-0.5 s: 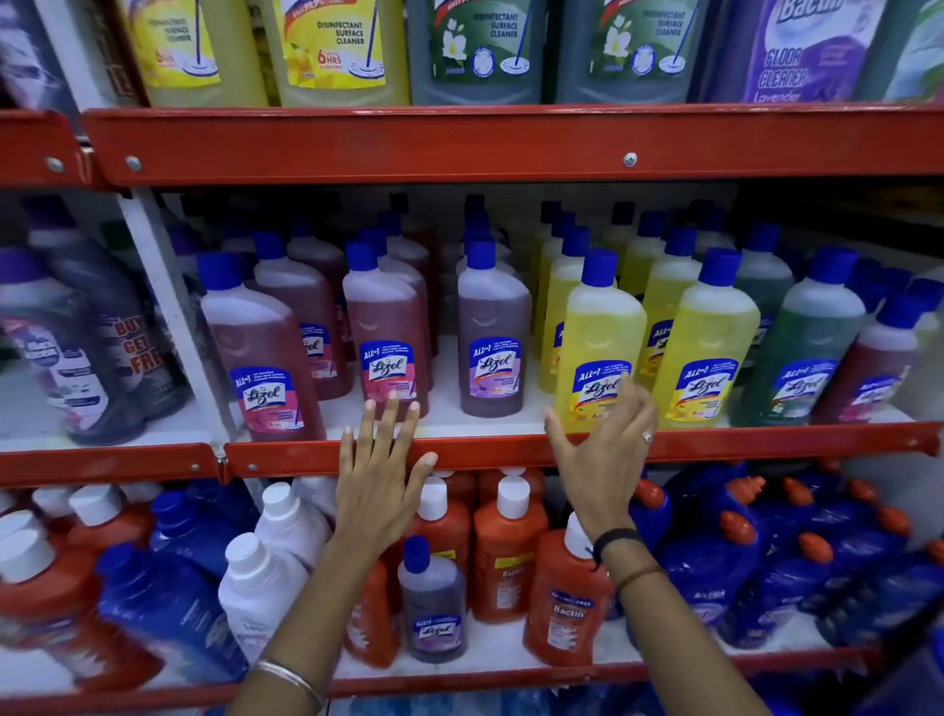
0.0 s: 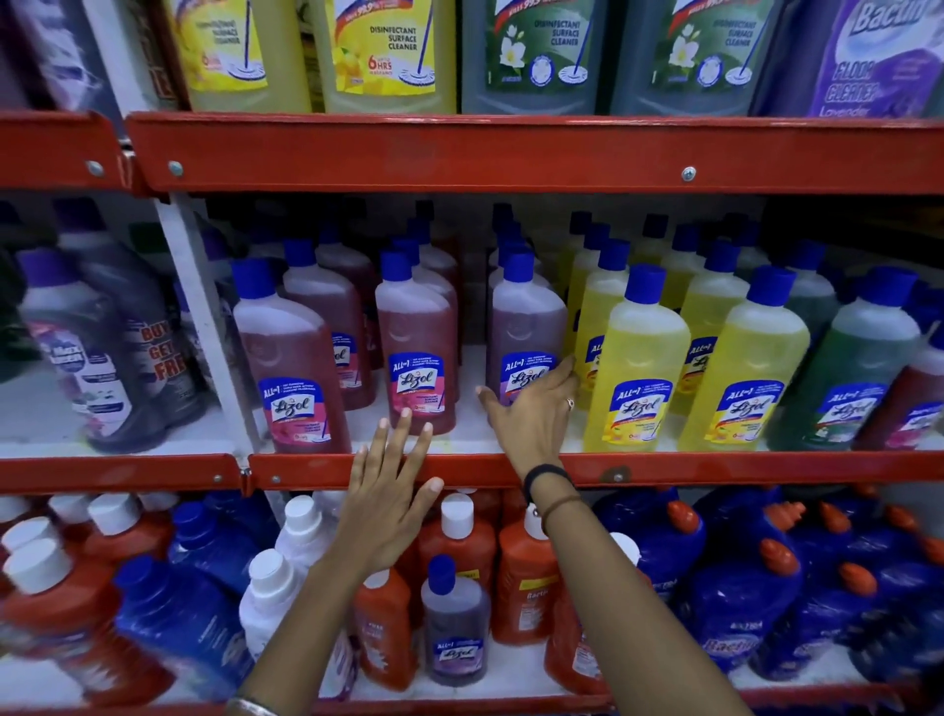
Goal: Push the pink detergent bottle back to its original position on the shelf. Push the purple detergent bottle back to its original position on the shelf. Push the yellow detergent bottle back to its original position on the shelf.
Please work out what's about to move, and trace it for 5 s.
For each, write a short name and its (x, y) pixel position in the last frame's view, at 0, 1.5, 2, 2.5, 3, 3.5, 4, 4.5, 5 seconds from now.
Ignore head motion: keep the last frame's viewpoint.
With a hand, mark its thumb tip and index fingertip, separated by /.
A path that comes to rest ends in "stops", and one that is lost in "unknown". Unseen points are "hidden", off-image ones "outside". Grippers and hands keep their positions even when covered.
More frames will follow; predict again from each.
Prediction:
pink Lizol bottle: (416, 345) (417, 333) (421, 342) (415, 358) (407, 364) stops
purple Lizol bottle: (525, 340) (524, 364) stops
left hand: (439, 476)/(426, 423) (353, 505)/(331, 446) (357, 512)/(333, 452) (356, 514)/(331, 451) (349, 421)/(359, 388) (353, 423)/(369, 385) (457, 420)/(472, 393) (476, 416)/(484, 380) (482, 427)/(498, 409)
right hand: (479, 386)/(572, 357) (384, 401)/(456, 358) (377, 391)/(461, 354) (366, 413)/(459, 366) (450, 406)/(457, 388) (451, 414)/(445, 389) (573, 408)/(571, 378) (576, 413)/(559, 387) (660, 432)/(610, 406)

